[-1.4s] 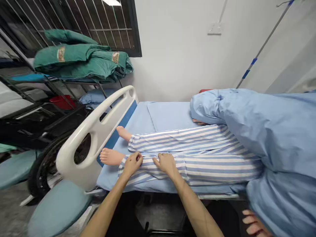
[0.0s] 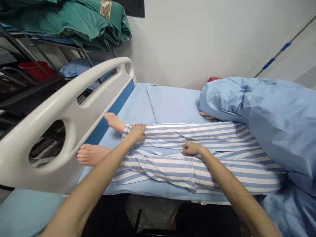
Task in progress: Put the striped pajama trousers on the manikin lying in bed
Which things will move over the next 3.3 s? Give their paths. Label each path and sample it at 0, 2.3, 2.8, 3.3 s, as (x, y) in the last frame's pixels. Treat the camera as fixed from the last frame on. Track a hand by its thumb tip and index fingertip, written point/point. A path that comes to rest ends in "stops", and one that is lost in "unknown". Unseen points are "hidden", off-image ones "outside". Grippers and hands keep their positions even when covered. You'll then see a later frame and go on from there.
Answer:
manikin's right leg: (178, 134) (204, 111) (189, 119) (200, 114)
blue and white striped pajama trousers: (202, 157) (207, 152) (202, 152) (205, 152)
left hand: (144, 135)/(146, 126) (151, 125)/(150, 115) (140, 112)/(145, 102) (147, 125)/(146, 115)
right hand: (183, 152)/(185, 154) (198, 127)/(196, 120) (189, 130)/(189, 121) (195, 126)/(193, 119)

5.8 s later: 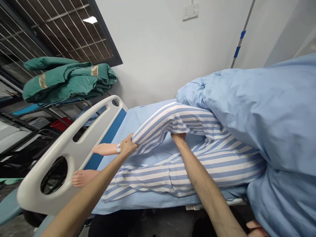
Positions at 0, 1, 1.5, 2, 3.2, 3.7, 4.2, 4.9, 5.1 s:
manikin's right leg: (168, 117) (161, 128) (162, 138) (160, 141) stops
manikin's left leg: (169, 176) (169, 176) (169, 176) (169, 176) (162, 170) (161, 170) (182, 163) (194, 152) (195, 152)
blue and white striped pajama trousers: (188, 155) (185, 156) (186, 158) (183, 159) (172, 158) (173, 157) (179, 155) stops
left hand: (138, 145)/(136, 138) (121, 143)/(124, 136) (126, 147)/(129, 141) (132, 153)/(130, 144) (119, 177)/(128, 164) (107, 179)/(119, 162) (134, 184)/(141, 169) (160, 181)/(160, 162) (155, 179)/(156, 169)

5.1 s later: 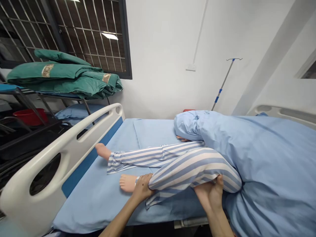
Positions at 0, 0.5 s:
manikin's left leg: (190, 166) (176, 182)
blue and white striped pajama trousers: (180, 165) (174, 171)
left hand: (152, 190)/(154, 180) (116, 195)/(121, 187)
right hand: (219, 172)/(205, 163) (189, 185)/(183, 177)

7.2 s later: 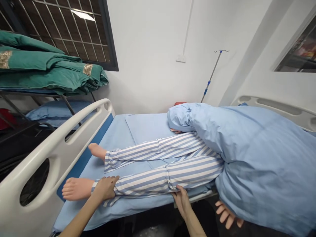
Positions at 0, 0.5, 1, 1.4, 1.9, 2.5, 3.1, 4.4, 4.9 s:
left hand: (110, 190)/(118, 179) (115, 190)/(122, 178) (116, 191)/(122, 180) (118, 189)/(122, 181) (118, 189)/(122, 181) (118, 190)/(122, 181) (118, 190)/(122, 181) (127, 150)/(126, 152) (126, 152)/(126, 153)
right hand: (177, 184)/(178, 186) (164, 201)/(163, 195) (131, 177)/(136, 177) (132, 177)/(138, 176) (132, 177)/(138, 176) (132, 177)/(137, 175) (132, 177)/(137, 176) (128, 166)/(132, 171) (125, 145)/(127, 150)

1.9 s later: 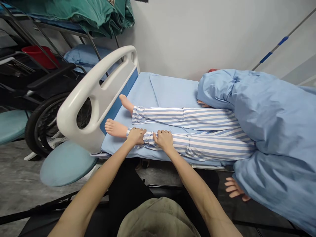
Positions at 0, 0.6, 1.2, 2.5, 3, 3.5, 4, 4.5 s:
blue and white striped pajama trousers: (193, 134) (193, 135) (192, 135) (192, 134) (188, 132) stops
left hand: (142, 139)/(145, 134) (142, 140)/(145, 135) (141, 140)/(144, 135) (150, 110)/(148, 112) (149, 111)/(149, 113) (147, 103)/(149, 107) (152, 105)/(151, 109) unknown
right hand: (154, 134)/(159, 135) (154, 134)/(158, 134) (155, 134)/(158, 135) (153, 125)/(155, 130) (149, 105)/(150, 110) (150, 103)/(150, 110) (153, 101)/(152, 108) (153, 100)/(152, 107)

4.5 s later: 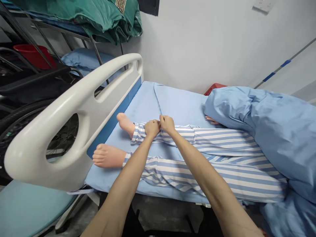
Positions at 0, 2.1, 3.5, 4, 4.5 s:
blue and white striped pajama trousers: (205, 159) (205, 161) (187, 157) stops
right hand: (160, 115)/(159, 123) (169, 112)/(169, 121) (184, 114)/(181, 121) (191, 110)/(187, 118) (186, 120)/(183, 124)

